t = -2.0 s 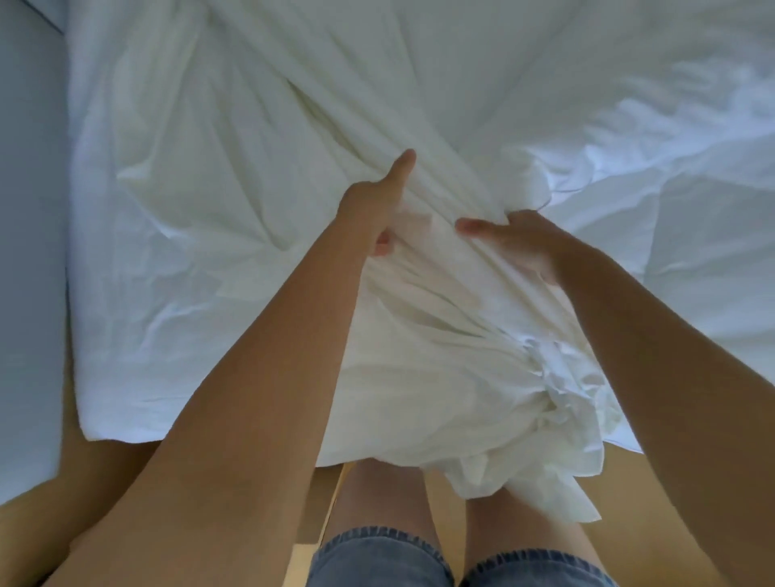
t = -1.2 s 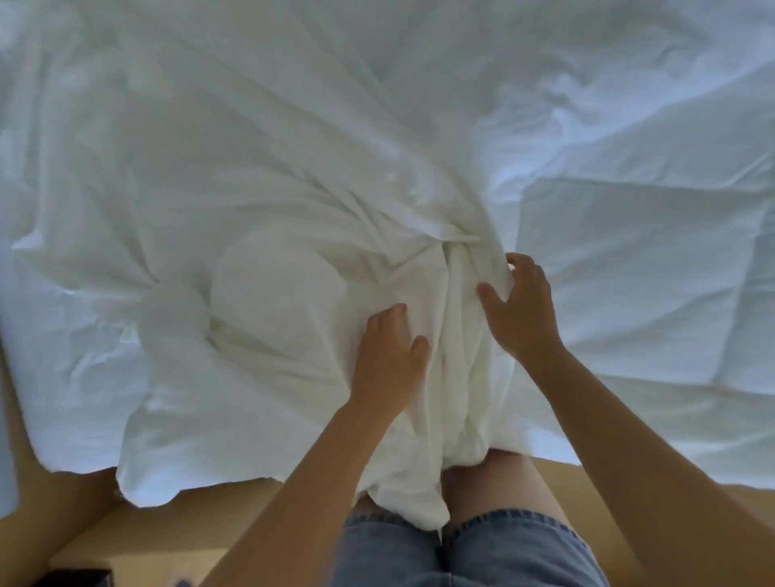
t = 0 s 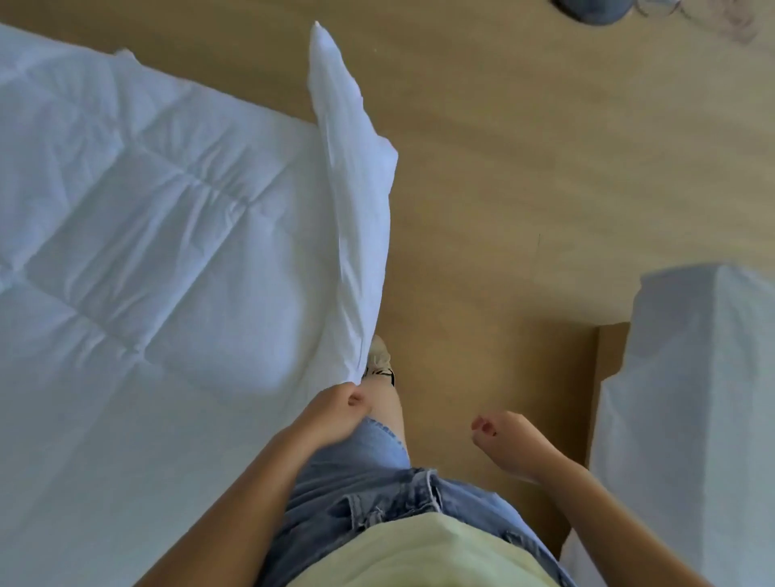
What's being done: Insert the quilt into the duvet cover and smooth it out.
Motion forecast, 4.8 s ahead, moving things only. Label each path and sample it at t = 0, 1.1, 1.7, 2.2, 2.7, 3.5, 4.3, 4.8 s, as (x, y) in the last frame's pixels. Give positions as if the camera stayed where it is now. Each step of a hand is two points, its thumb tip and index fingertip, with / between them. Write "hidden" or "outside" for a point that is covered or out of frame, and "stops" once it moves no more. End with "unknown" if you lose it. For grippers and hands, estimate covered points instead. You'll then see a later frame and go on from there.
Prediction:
left hand: (367, 398)/(368, 398) outside outside outside outside outside outside outside
right hand: (473, 427)/(472, 432) outside outside outside outside outside outside outside

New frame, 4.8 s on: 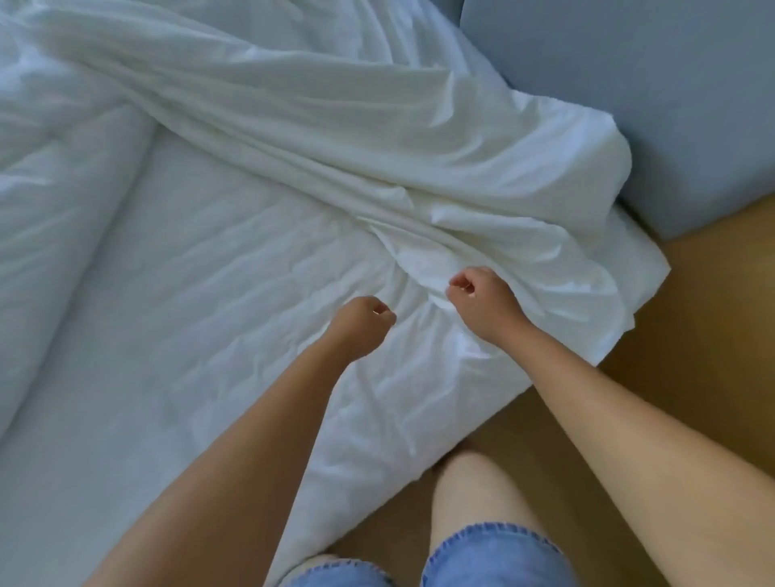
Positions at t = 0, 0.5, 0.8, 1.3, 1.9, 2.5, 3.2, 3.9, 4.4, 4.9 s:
white duvet cover: (400, 139) (458, 157) (437, 136) (369, 97) (378, 130) (346, 112) (275, 49) (226, 34) (208, 42) (244, 121)
left hand: (389, 313)/(391, 320) (421, 210)/(421, 219) (418, 206)/(372, 211) (311, 215)/(313, 206) (367, 215)/(364, 220) (319, 180)/(301, 184) (304, 152)/(307, 151) (151, 60)/(158, 43) (145, 140)/(175, 177) (268, 271)/(275, 258)
right hand: (448, 287)/(448, 289) (449, 221)/(452, 226) (460, 208)/(462, 196) (364, 248)/(358, 244) (459, 162)/(462, 172) (350, 148)/(335, 164) (268, 103)/(283, 120) (200, 54)/(228, 87) (213, 154)/(211, 154) (247, 233)/(252, 252)

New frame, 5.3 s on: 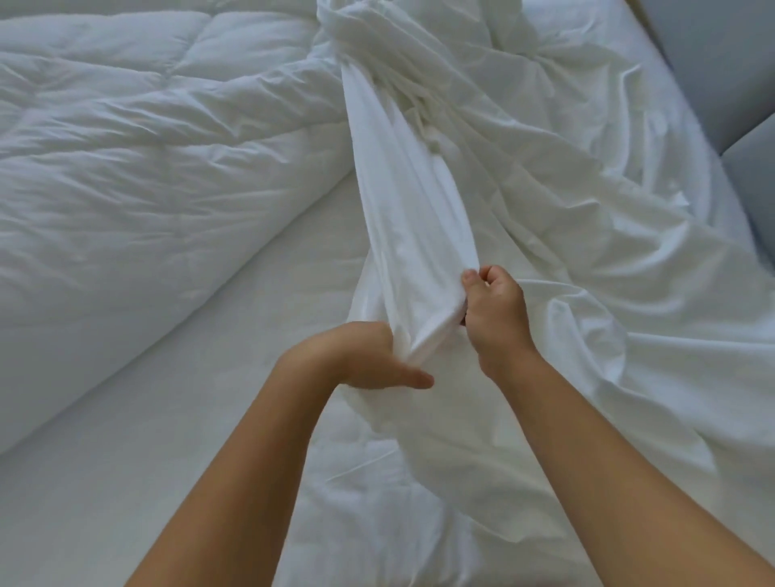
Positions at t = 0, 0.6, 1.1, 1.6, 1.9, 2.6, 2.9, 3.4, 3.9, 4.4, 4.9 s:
white duvet cover: (509, 242) (526, 241) (514, 213) (569, 200) (575, 215) (573, 209) (577, 211) (587, 173) (594, 185) (579, 179) (596, 166)
left hand: (436, 379)/(396, 369) (402, 315)/(393, 325) (381, 317)/(374, 300) (446, 246)/(469, 276) (425, 227)/(420, 268) (438, 245)/(445, 256) (458, 222)/(461, 250) (452, 265)/(468, 253) (479, 324)/(479, 287) (429, 236)/(443, 231) (470, 302)/(482, 280)
right hand: (468, 263)/(461, 282) (424, 303)/(391, 333) (434, 242)/(430, 261) (423, 244)/(380, 261) (431, 288)/(437, 324) (437, 289)/(417, 319) (447, 297)/(430, 312) (467, 227)/(455, 219) (456, 264)/(448, 285) (440, 268)/(423, 290) (419, 162)/(426, 205)

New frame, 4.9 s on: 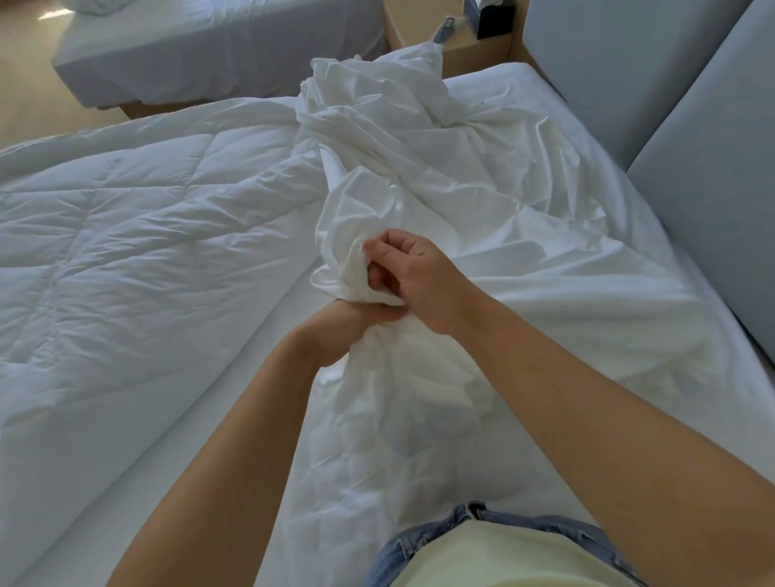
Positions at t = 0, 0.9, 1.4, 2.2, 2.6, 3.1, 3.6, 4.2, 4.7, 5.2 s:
white duvet cover: (454, 230) (460, 231) (451, 231) (446, 228) (445, 223) (443, 217) (442, 221) (444, 226) (446, 224) (441, 219)
left hand: (409, 313)/(416, 299) (416, 324)/(425, 314) (400, 310)/(403, 302) (406, 305)/(411, 294) (426, 327)/(420, 312) (397, 312)/(410, 304) (405, 298)/(417, 287) (388, 282)/(400, 273) (389, 279)/(405, 277) (414, 300)/(415, 284)
right hand: (363, 243)/(369, 265) (345, 257)/(331, 261) (406, 261)/(411, 285) (378, 251)/(386, 277) (395, 243)/(417, 267) (393, 234)/(409, 261) (389, 255)/(392, 277) (407, 279)/(411, 295) (391, 279)/(394, 284) (386, 257)/(380, 269)

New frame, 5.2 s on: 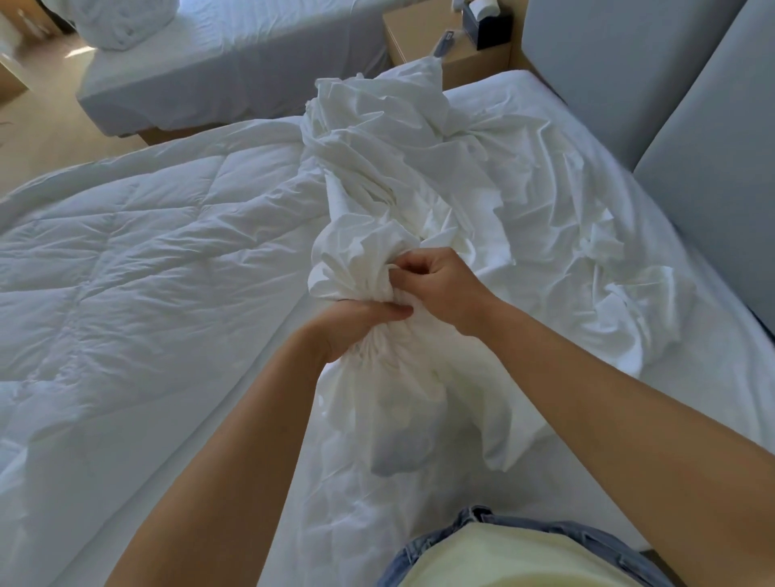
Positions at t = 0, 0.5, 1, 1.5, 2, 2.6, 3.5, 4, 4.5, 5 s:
white duvet cover: (436, 230) (439, 218) (435, 233) (434, 228) (440, 209) (454, 235) (519, 325) (546, 336) (547, 327) (531, 316)
left hand: (413, 310)/(414, 294) (434, 338)/(430, 321) (415, 295)/(415, 294) (392, 289)/(395, 276) (422, 295)/(434, 289) (437, 319)/(433, 308) (484, 355)/(487, 360) (519, 385)/(509, 383) (534, 357)/(536, 372) (534, 349)/(524, 347)
right hand: (384, 269)/(379, 281) (372, 238)/(391, 256) (418, 281)/(428, 307) (414, 260)/(424, 284) (401, 234)/(408, 261) (441, 274)/(442, 273) (567, 372)/(550, 358) (623, 488)/(664, 509) (536, 361)/(534, 380) (515, 355)/(525, 363)

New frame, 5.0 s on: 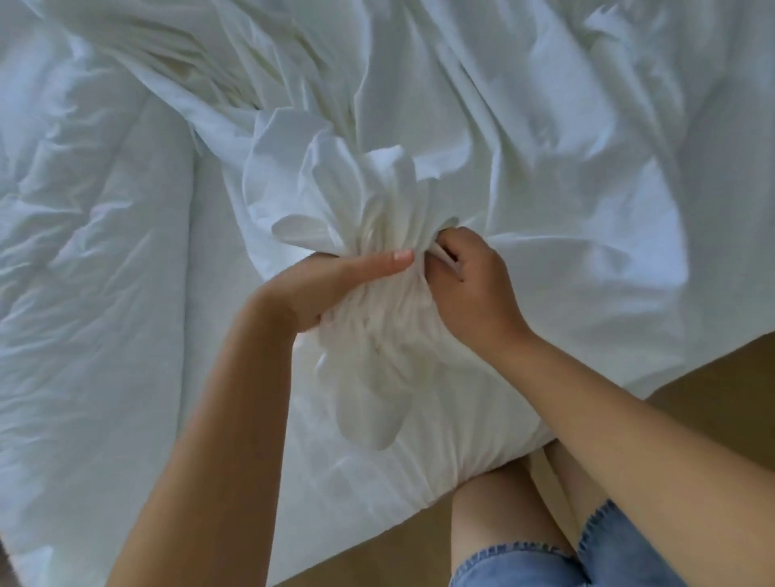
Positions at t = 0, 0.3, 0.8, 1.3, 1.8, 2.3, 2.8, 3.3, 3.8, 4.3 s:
white duvet cover: (412, 188) (438, 184) (432, 184) (429, 192) (434, 175) (432, 163) (427, 169) (412, 164) (380, 171) (351, 138)
left hand: (418, 263)/(417, 250) (430, 212)/(468, 240) (403, 266)/(408, 290) (431, 284)/(430, 300) (410, 230)/(422, 204) (440, 217)/(418, 195) (447, 209)/(428, 184) (335, 244)/(348, 221) (405, 221)/(394, 191) (392, 46)/(425, 43)
right hand: (422, 252)/(430, 273) (442, 247)/(453, 263) (442, 239)/(443, 215) (411, 245)/(412, 231) (460, 191)/(464, 165) (421, 198)/(426, 185) (437, 223)/(424, 206) (433, 213)/(423, 200) (428, 225)/(405, 195) (399, 194)/(384, 178)

